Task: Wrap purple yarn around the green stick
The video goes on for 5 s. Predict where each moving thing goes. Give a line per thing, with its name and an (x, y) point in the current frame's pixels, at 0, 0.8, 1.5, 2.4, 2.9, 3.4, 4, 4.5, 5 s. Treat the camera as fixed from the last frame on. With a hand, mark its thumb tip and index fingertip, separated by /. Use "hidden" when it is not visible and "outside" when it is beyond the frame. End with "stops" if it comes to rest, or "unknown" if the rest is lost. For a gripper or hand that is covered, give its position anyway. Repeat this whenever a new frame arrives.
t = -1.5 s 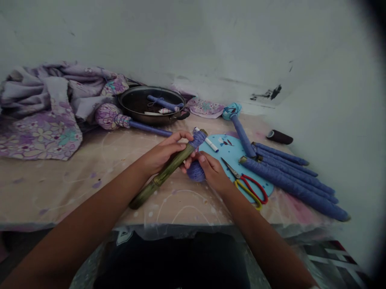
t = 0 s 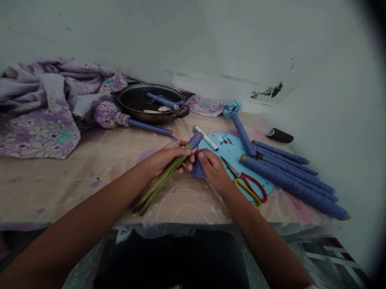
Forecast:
left hand: (194, 153)/(191, 149) (190, 149)/(193, 142) (196, 157)/(192, 146) (193, 144)/(192, 150) (190, 143)/(193, 149) (190, 147)/(195, 153) (199, 164)/(202, 159) (195, 149)/(196, 157) (198, 155)/(194, 155)
right hand: (200, 155)/(192, 159) (200, 155)/(195, 161) (200, 154)/(195, 157) (191, 165)/(188, 162) (194, 163)/(192, 160) (199, 157)/(195, 159) (200, 158)/(196, 160) (199, 159)/(196, 161) (198, 161)/(194, 162)

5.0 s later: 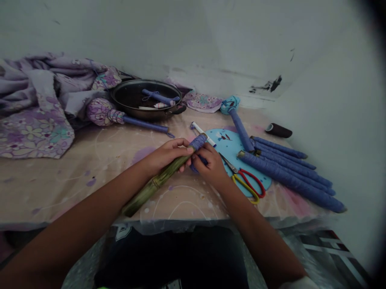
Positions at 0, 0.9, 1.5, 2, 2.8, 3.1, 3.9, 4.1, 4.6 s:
left hand: (193, 151)/(190, 151) (195, 155)/(192, 150) (192, 145)/(197, 143) (195, 150)/(198, 142) (195, 149)/(196, 148) (194, 148)/(196, 148) (188, 142)/(185, 140) (189, 148)/(185, 144) (188, 145)/(193, 144)
right hand: (194, 157)/(190, 159) (196, 155)/(193, 155) (196, 153)/(196, 151) (198, 153)/(198, 148) (197, 153)/(197, 148) (196, 154)/(197, 149) (200, 152)/(195, 150) stops

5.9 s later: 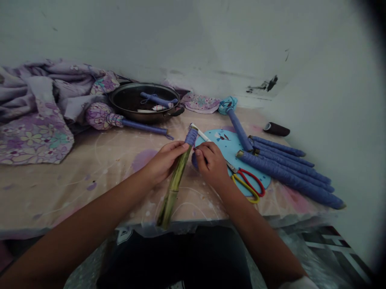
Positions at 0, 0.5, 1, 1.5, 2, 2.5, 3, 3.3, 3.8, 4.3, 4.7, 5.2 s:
green stick bundle with yarn-wrapped tip: (179, 173) (182, 177) (171, 179) (173, 177) (175, 175) (174, 169) (173, 172) (174, 174) (173, 175) (172, 170) (174, 174) (173, 176)
left hand: (190, 147)/(191, 148) (189, 150)/(195, 145) (197, 158)/(191, 152) (191, 150)/(189, 146) (185, 144)/(189, 148) (181, 141)/(187, 144) (188, 143)/(187, 148) (196, 157)/(193, 149) (195, 154)/(193, 148) (189, 148)/(187, 135) (186, 150)/(193, 145) (186, 145)/(187, 150)

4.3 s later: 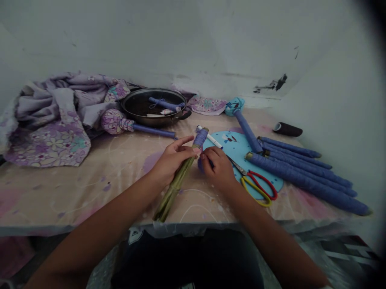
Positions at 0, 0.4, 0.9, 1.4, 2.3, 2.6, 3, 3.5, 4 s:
green stick bundle with yarn-wrapped tip: (182, 173) (184, 176) (184, 178) (184, 180) (183, 178) (180, 179) (179, 180) (181, 178) (180, 177)
left hand: (199, 151)/(196, 138) (196, 153)/(203, 148) (196, 148)/(197, 153) (202, 153)/(200, 157) (199, 149)/(198, 153) (199, 149)/(200, 157) (201, 153)/(196, 156) (198, 151)/(198, 154) (196, 149)/(197, 148)

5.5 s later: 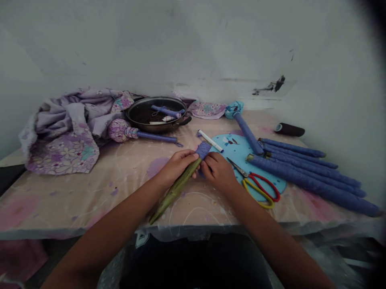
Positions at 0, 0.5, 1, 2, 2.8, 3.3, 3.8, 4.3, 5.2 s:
green stick bundle with yarn-wrapped tip: (182, 181) (183, 181) (182, 179) (174, 176) (177, 176) (178, 176) (183, 175) (182, 177) (183, 179)
left hand: (200, 156)/(200, 161) (201, 159)/(200, 149) (202, 163)/(198, 150) (195, 155)/(195, 148) (192, 152)/(196, 145) (199, 159)/(197, 153) (195, 155)/(198, 149) (201, 158)/(198, 158) (200, 156)/(190, 154)

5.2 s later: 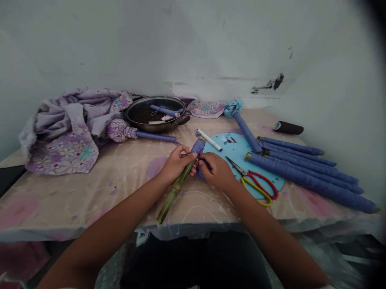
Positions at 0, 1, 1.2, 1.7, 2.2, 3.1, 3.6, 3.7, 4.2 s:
left hand: (198, 155)/(188, 153) (193, 153)/(191, 152) (198, 159)/(192, 156) (194, 155)/(193, 157) (189, 149)/(193, 150) (198, 163)/(197, 148) (193, 153)/(197, 147) (191, 150)/(195, 148) (197, 162)/(195, 155)
right hand: (200, 163)/(197, 161) (200, 163)/(197, 160) (199, 165)/(197, 162) (199, 165)/(196, 162) (193, 167)/(191, 167) (199, 161)/(195, 164) (198, 162)/(196, 168) stops

